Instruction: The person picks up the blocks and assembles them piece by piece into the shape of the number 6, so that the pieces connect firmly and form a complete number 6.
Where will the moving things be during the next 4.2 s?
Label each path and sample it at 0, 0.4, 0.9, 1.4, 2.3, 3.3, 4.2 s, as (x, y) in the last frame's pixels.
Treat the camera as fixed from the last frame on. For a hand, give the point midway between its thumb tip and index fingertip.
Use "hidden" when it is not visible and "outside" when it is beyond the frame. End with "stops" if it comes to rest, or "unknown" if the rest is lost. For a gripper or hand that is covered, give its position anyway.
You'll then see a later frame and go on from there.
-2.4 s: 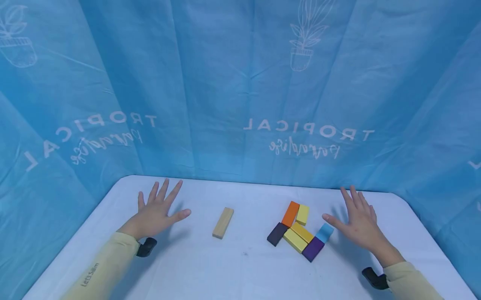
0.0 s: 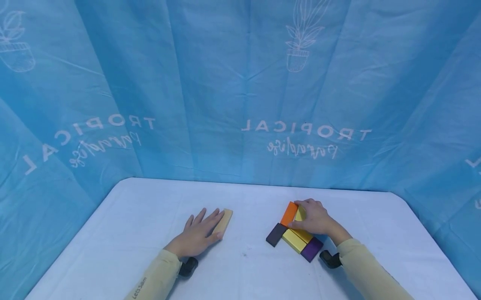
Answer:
orange block: (289, 213) (288, 213) (288, 213) (288, 214) (286, 205) (266, 200) (253, 199)
right hand: (286, 213) (284, 214) (281, 212) (281, 213) (279, 203) (261, 198) (248, 196)

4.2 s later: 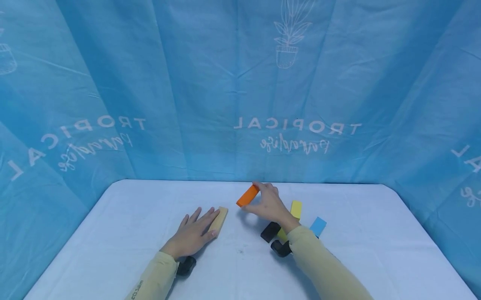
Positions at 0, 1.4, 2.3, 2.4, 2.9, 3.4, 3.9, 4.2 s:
orange block: (247, 197) (233, 199) stops
right hand: (242, 194) (227, 196) stops

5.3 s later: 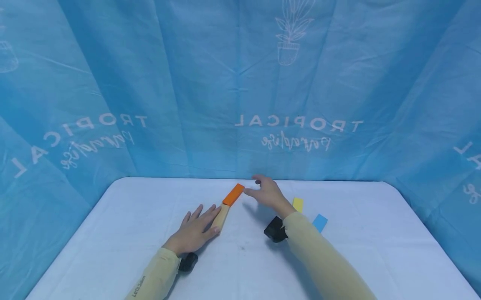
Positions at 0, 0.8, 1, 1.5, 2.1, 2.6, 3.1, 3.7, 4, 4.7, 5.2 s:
light yellow block: (298, 205) (298, 205) (298, 205) (298, 205) (298, 205) (296, 206) (296, 204) (298, 201) (297, 201) (293, 198) (282, 202)
left hand: (216, 216) (214, 205) (216, 203) (222, 200) (224, 202) unknown
right hand: (243, 183) (271, 183) (279, 187) (289, 194) (289, 203) (289, 206) (289, 204) (291, 202) (291, 202) (286, 197) (274, 201)

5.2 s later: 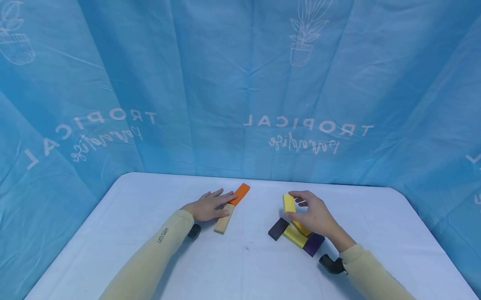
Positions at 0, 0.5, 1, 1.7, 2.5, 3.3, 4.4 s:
light yellow block: (289, 203) (275, 210) (262, 221) (246, 232) (228, 241) (223, 242) (220, 242)
right hand: (280, 202) (267, 210) (253, 220) (237, 231) (219, 240) (214, 242) (210, 242)

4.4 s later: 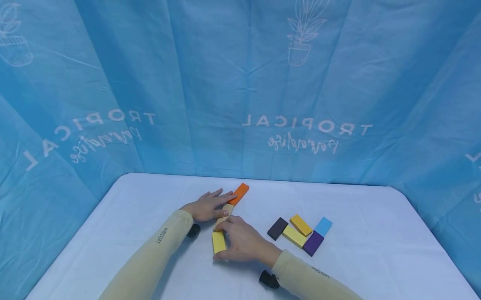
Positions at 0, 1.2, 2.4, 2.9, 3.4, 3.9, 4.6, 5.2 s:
right hand: (209, 243) (209, 244) (209, 246) (213, 241) (229, 233) (245, 228) (262, 226) (268, 227)

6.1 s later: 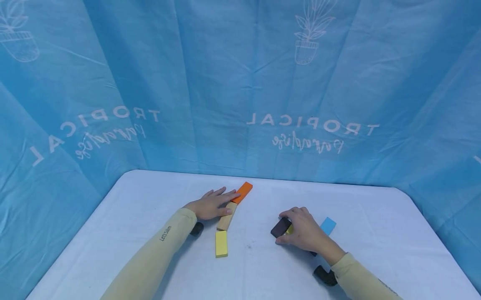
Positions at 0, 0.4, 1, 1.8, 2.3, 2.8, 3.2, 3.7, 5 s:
dark brown block: (281, 227) (281, 228) (280, 228) (273, 234) (267, 240) (262, 245) (258, 250) (254, 254) (240, 255)
right hand: (271, 227) (272, 227) (270, 227) (263, 233) (258, 239) (253, 244) (249, 249) (245, 253) (233, 255)

